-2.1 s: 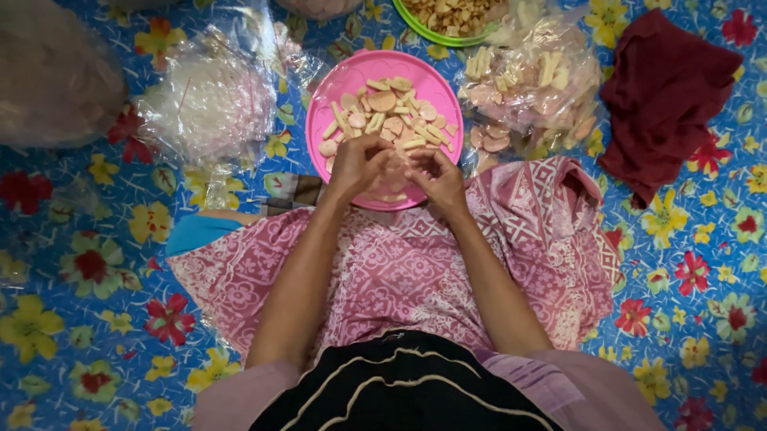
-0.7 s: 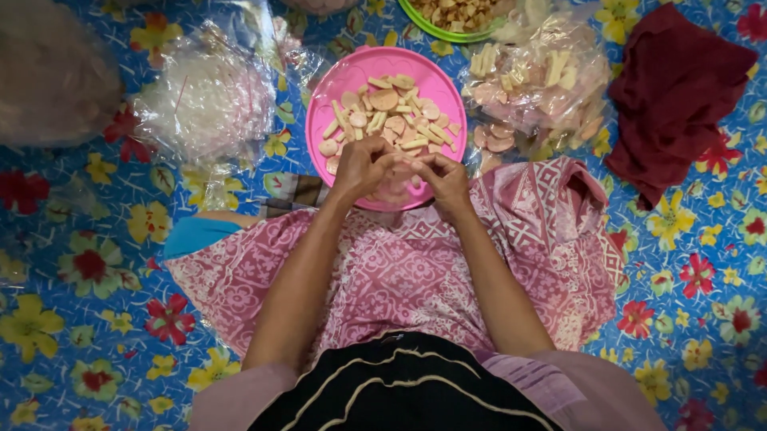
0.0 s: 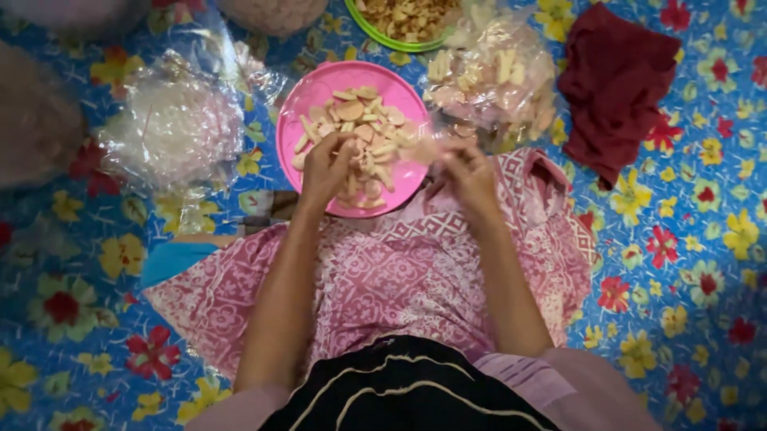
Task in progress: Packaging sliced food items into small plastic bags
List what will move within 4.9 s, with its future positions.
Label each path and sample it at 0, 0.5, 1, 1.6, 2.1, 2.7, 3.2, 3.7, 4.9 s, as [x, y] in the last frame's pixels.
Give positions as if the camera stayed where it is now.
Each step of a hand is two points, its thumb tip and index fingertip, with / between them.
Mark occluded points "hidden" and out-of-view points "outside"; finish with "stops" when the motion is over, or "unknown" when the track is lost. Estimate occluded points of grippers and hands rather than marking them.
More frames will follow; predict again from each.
small clear plastic bag of food slices: [424, 145] [599, 60] hidden hidden hidden hidden hidden hidden hidden
small clear plastic bag: hidden hidden hidden hidden [171, 93] [370, 184] [373, 184] [385, 182] [381, 183]
left hand: [352, 144]/[356, 134] [356, 160]/[363, 154] [334, 151]/[326, 166] [158, 130]/[127, 124] [165, 102]/[159, 102] [362, 188]/[366, 164] [356, 186]/[362, 163] [382, 184]/[385, 166] [382, 179]/[384, 168]
right hand: [436, 162]/[434, 151] [589, 89]/[605, 80] [466, 144]/[467, 132] [395, 177]/[394, 163] [398, 174]/[396, 164] [384, 180]/[382, 173] [399, 169]/[397, 170] [397, 173]/[393, 172] [391, 176]/[391, 172]

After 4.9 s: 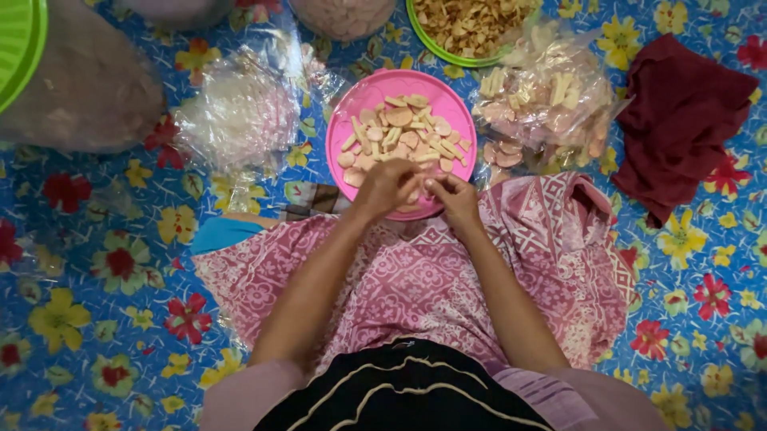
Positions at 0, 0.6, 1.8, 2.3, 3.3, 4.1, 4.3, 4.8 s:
small clear plastic bag: [417, 188] [415, 193] [422, 183] [397, 148] [355, 139] [414, 175] stops
left hand: [418, 183]/[421, 173] [424, 186]/[423, 186] [418, 192]/[429, 170] [393, 157]/[391, 145] [359, 139]/[352, 121] [396, 181]/[399, 162] [402, 185]/[407, 162] [409, 173]/[406, 146]
right hand: [428, 182]/[428, 179] [420, 190]/[421, 188] [433, 190]/[425, 182] [428, 182]/[422, 171] [391, 162]/[388, 152] [428, 183]/[431, 172] [426, 184]/[428, 173] [426, 178]/[435, 158]

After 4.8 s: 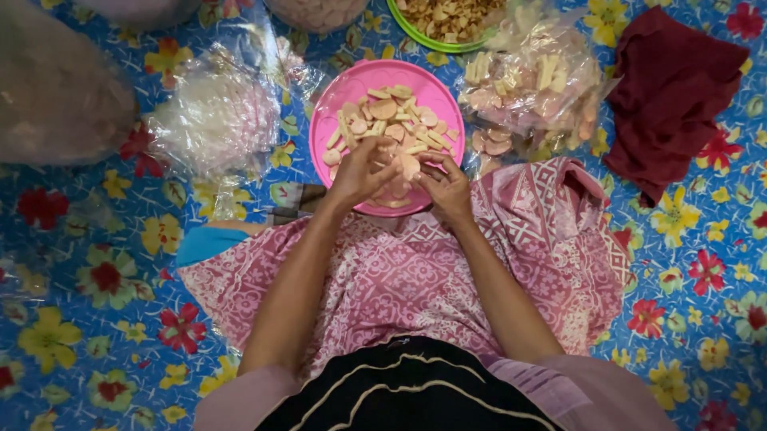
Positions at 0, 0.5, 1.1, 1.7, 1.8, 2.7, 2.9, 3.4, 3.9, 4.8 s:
small clear plastic bag: [404, 169] [398, 183] [398, 178] [400, 186] [401, 188] [399, 189] [400, 189] [394, 192] [398, 191] [613, 86]
pink sausage slices: [407, 168] [397, 185] [399, 176] [400, 186] [402, 189] [399, 192] [400, 193] [396, 196] [398, 194] [606, 84]
left hand: [397, 169]/[392, 141] [398, 168]/[400, 161] [393, 161]/[398, 146] [392, 187]/[400, 170] [394, 187]/[401, 175] [384, 180]/[394, 177] [392, 181]/[395, 168] [393, 183]/[391, 179] [394, 179]/[384, 178] [383, 153]/[383, 144]
right hand: [415, 173]/[423, 152] [407, 179]/[412, 161] [414, 170]/[414, 169] [413, 171]/[416, 170] [414, 171]/[416, 170] [416, 169]/[416, 169] [415, 170]/[415, 170] [403, 182]/[405, 176] [410, 180]/[412, 177] [620, 103]/[634, 106]

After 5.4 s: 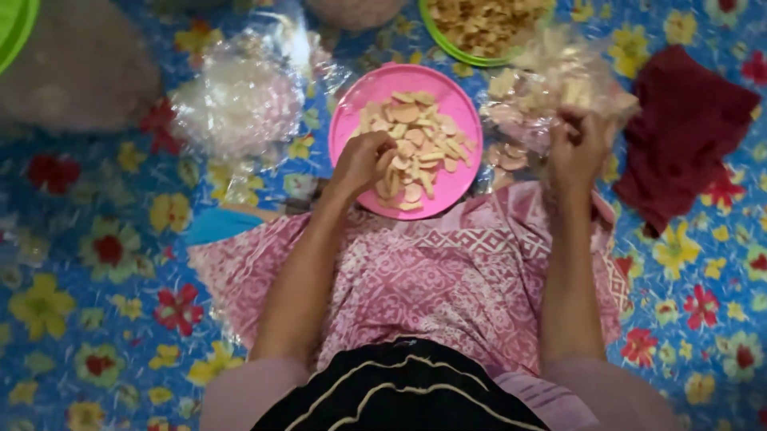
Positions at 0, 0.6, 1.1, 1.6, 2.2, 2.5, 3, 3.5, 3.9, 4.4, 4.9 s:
small clear plastic bag: hidden hidden hidden hidden [276, 77] [409, 153] [423, 162] [422, 163] [422, 178] [429, 181] [424, 194]
left hand: [394, 153]/[393, 151] [252, 111]/[253, 104] [227, 108]/[215, 95] [209, 104]/[214, 91] [275, 96]/[265, 60] [375, 136]/[375, 103] [408, 153]/[405, 143] [403, 151]/[405, 141] [403, 156]/[404, 142] [407, 161]/[408, 156] [412, 176]/[418, 164]
right hand: [564, 126]/[561, 112] [444, 174]/[443, 168] [443, 175]/[442, 170] [442, 176]/[440, 169] [440, 171]/[438, 168] [446, 172]/[438, 165] [445, 162]/[447, 165] [454, 162]/[453, 164] [451, 166]/[453, 170] [459, 167]/[459, 175] [439, 179]/[441, 184]

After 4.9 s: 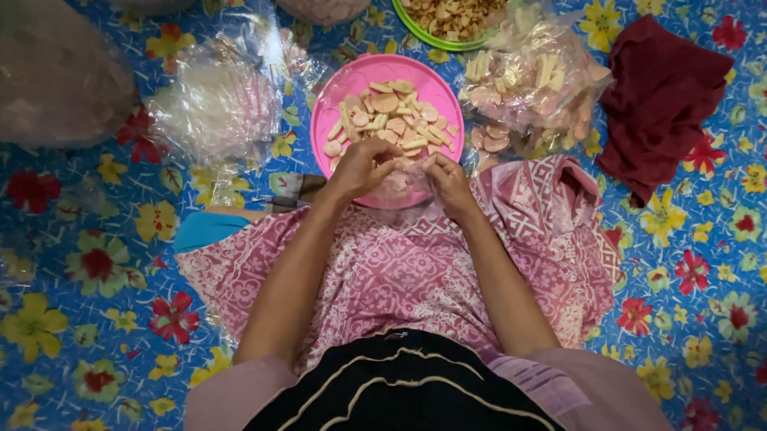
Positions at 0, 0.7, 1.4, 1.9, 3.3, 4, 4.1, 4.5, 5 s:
small clear plastic bag: [409, 181] [427, 160] [395, 164] [390, 165] [406, 172] [335, 128] [331, 126] [330, 127] [358, 137]
empty clear plastic bag: [393, 183] [292, 92] hidden hidden hidden hidden hidden hidden hidden
left hand: [395, 164]/[400, 151] [273, 99]/[269, 90] [409, 173]/[408, 166] [412, 173]/[407, 172] [407, 175]/[411, 158] [330, 117]/[323, 105] [324, 115]/[316, 104] [325, 121]/[319, 107] [341, 137]/[340, 123]
right hand: [422, 165]/[424, 169] [440, 148]/[439, 151] [416, 162]/[418, 156] [409, 178]/[410, 171] [418, 176]/[412, 167] [410, 153]/[405, 144] [402, 150]/[397, 141] [343, 170]/[346, 165] [381, 141]/[388, 129]

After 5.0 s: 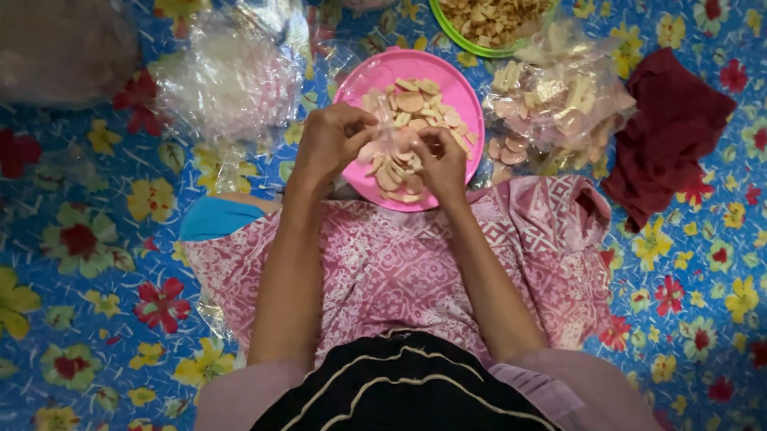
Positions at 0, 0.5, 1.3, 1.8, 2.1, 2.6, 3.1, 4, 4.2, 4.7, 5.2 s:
small clear plastic bag: [391, 136] [410, 153] [410, 155] [413, 151] [395, 146] [384, 146] [418, 166] [418, 171] [414, 180] stops
pink sausage slices: [405, 141] [416, 154] [409, 153] [410, 149] [390, 152] [378, 154] [423, 168] [419, 175] [413, 184] stops
left hand: [378, 135]/[379, 121] [394, 161]/[398, 144] [405, 165]/[415, 134] [410, 159]/[416, 135] [386, 140]/[394, 123] [381, 141]/[385, 121] [400, 167]/[409, 150] [409, 172]/[421, 130] [417, 168]/[418, 158] [422, 161]/[424, 154] [406, 177]/[419, 159]
right hand: [410, 142]/[419, 131] [424, 154]/[430, 143] [409, 167]/[419, 138] [418, 161]/[425, 131] [418, 154]/[422, 135] [383, 194]/[383, 173] [435, 168]/[437, 161] [430, 169]/[436, 159] [426, 171]/[428, 163] [418, 182]/[424, 169] [427, 176]/[427, 170]

